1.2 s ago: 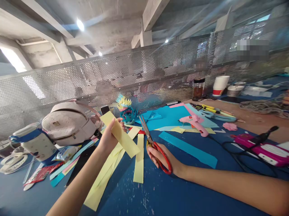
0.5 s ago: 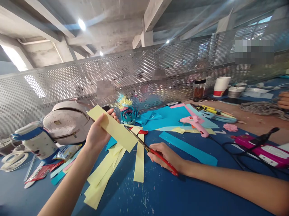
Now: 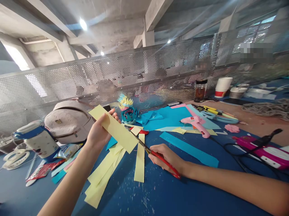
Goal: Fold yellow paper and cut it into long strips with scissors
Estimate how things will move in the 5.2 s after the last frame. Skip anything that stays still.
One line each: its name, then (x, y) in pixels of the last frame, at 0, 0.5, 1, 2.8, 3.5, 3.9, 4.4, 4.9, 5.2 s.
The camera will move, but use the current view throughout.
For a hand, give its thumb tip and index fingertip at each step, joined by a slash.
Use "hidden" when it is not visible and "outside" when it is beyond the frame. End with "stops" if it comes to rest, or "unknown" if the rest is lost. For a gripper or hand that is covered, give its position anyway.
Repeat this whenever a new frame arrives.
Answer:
red-handled scissors: (154, 154) (154, 153) (154, 153) (178, 160) (176, 170) stops
wide folded yellow paper strip: (114, 129) (114, 129) (115, 129) (102, 129) (85, 132) (81, 131) (75, 124) (81, 135) (84, 136)
narrow yellow paper strip: (140, 158) (140, 158) (140, 158) (140, 158) (137, 166) (130, 141) (73, 154) (70, 161) (70, 161)
left hand: (107, 114)/(113, 110) (107, 114)/(113, 110) (107, 114)/(114, 110) (112, 127)/(115, 125) (98, 123)/(100, 123) (93, 122)/(95, 123) (86, 116)/(89, 117) (95, 126)/(99, 126) (99, 128)/(104, 126)
right hand: (147, 155)/(158, 163) (148, 153)/(157, 161) (148, 153)/(158, 161) (179, 152)/(182, 149) (142, 159)/(137, 158) (130, 139)/(129, 140) (85, 143)/(83, 147) (119, 140)/(119, 137) (124, 140)/(123, 138)

